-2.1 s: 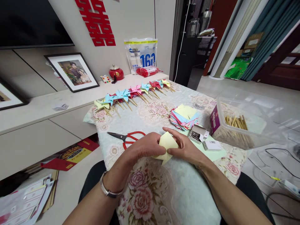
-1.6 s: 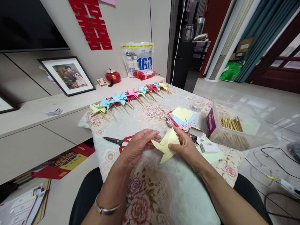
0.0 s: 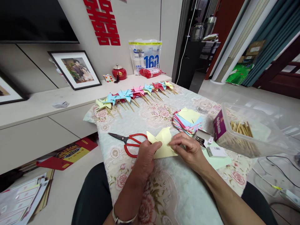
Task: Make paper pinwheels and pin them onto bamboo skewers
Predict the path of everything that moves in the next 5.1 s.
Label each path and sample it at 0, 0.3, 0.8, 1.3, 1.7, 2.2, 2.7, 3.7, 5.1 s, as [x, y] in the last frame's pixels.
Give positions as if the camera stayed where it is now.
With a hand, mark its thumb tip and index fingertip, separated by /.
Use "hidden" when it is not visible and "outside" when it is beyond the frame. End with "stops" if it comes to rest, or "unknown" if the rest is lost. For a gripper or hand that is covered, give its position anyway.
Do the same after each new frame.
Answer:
yellow paper pinwheel: [163, 143] [161, 143] [163, 144] [165, 145] [166, 146] [166, 147] [164, 145] [165, 146] [173, 149]
left hand: [164, 143]/[165, 140] [163, 143]/[163, 141] [166, 145]/[164, 142] [169, 148]/[168, 144] [170, 149]/[169, 145] [171, 150]/[170, 146] [168, 149]/[169, 146] [169, 149]/[170, 147] [173, 146]/[171, 146]
right hand: [172, 145]/[169, 146] [171, 150]/[166, 151] [168, 151]/[170, 155] [168, 150]/[173, 153] [170, 151]/[175, 153] [170, 152]/[175, 154] [167, 153]/[171, 153] [170, 148]/[175, 152] [175, 152]/[171, 129]

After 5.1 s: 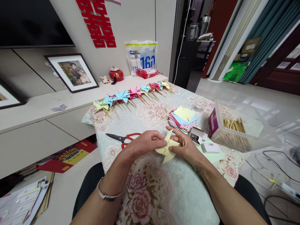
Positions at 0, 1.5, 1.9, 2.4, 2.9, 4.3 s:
yellow paper pinwheel: [168, 147] [162, 144] [156, 142] [155, 143] [155, 144] [160, 147]
left hand: [167, 144]/[166, 143] [164, 144]/[164, 142] [155, 141]/[155, 141] [155, 141]/[156, 141] [158, 144]/[160, 141] [163, 146]/[162, 147]
right hand: [169, 150]/[166, 128] [167, 143]/[166, 130] [167, 144]/[164, 135] [167, 146]/[161, 139] [164, 149]/[162, 151] [168, 146]/[168, 149]

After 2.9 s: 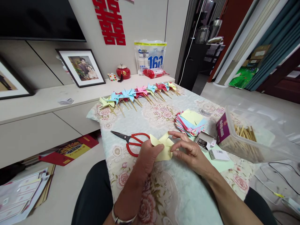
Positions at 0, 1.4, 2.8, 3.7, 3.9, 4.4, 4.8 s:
yellow paper pinwheel: [163, 146] [167, 150] [169, 147] [173, 147] [172, 147] [173, 148] [170, 147]
left hand: [165, 146]/[166, 143] [171, 149]/[169, 150] [171, 150]/[169, 150] [177, 148]/[174, 145] [176, 148]/[174, 145] [178, 150]/[176, 146] [175, 148]/[174, 144]
right hand: [173, 152]/[171, 154] [176, 149]/[176, 153] [174, 149]/[177, 127] [176, 147]/[181, 124] [175, 147]/[181, 124] [174, 145]/[181, 124] [176, 143]/[182, 123]

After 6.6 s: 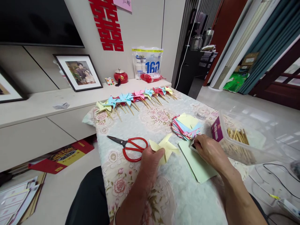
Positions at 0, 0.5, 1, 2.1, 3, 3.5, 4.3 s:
yellow paper pinwheel: [164, 148] [164, 147] [164, 149] [156, 143] [160, 145] stops
metal thumbtack: hidden hidden [176, 152] hidden [164, 161] [167, 163] [168, 167]
left hand: [166, 149]/[165, 146] [165, 149]/[165, 147] [167, 150]/[166, 149] [158, 145]/[157, 146] [161, 148]/[160, 149] [162, 149]/[161, 148] [163, 148]/[162, 148]
right hand: [197, 142]/[197, 146] [199, 141]/[200, 146] [178, 155]/[180, 156] [163, 173]/[161, 180] [165, 161]/[166, 161] [167, 163]/[169, 163] [168, 169]/[172, 164]

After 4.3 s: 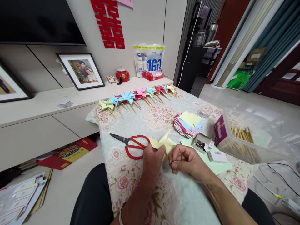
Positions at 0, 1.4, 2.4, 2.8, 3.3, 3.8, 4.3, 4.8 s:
yellow paper pinwheel: [164, 144] [168, 148] [169, 147] [170, 148] [171, 148] [171, 148] stops
metal thumbtack: [171, 165] [172, 150] hidden hidden hidden hidden hidden hidden
left hand: [166, 146]/[165, 146] [173, 150]/[172, 150] [171, 150]/[169, 151] [172, 150]/[171, 151] [172, 150]/[169, 149] [173, 150]/[170, 149] [172, 150]/[169, 151] [177, 150]/[175, 147]
right hand: [171, 167]/[175, 162] [173, 149]/[173, 151] [173, 148]/[175, 145] [173, 148]/[180, 128] [173, 148]/[178, 129] [173, 148]/[177, 131] [174, 147]/[176, 132] [175, 147]/[176, 135]

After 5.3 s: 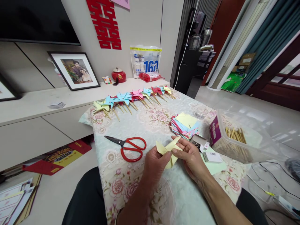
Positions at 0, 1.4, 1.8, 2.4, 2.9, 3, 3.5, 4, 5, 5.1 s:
yellow paper pinwheel: [169, 151] [168, 150] [166, 149] [167, 150] [164, 147] [164, 147] [167, 150] [168, 149] [165, 179] [164, 182]
bamboo skewer: hidden hidden [241, 127] [164, 146] [153, 139] [151, 138] [154, 140] [155, 139] [158, 148] [156, 150]
left hand: [173, 151]/[171, 147] [170, 149]/[167, 146] [169, 149]/[167, 146] [167, 151]/[165, 148] [166, 147]/[162, 147] [166, 147]/[162, 147] [168, 151]/[166, 150] [168, 150]/[168, 149] [142, 138]/[145, 136] [146, 138]/[148, 134]
right hand: [173, 149]/[172, 138] [224, 126]/[227, 124] [242, 109]/[246, 110] [160, 139]/[166, 136] [174, 145]/[167, 145] [168, 153]/[167, 150] [167, 152]/[168, 152] [170, 149]/[170, 150] [168, 182]/[167, 177] [167, 187]/[166, 180]

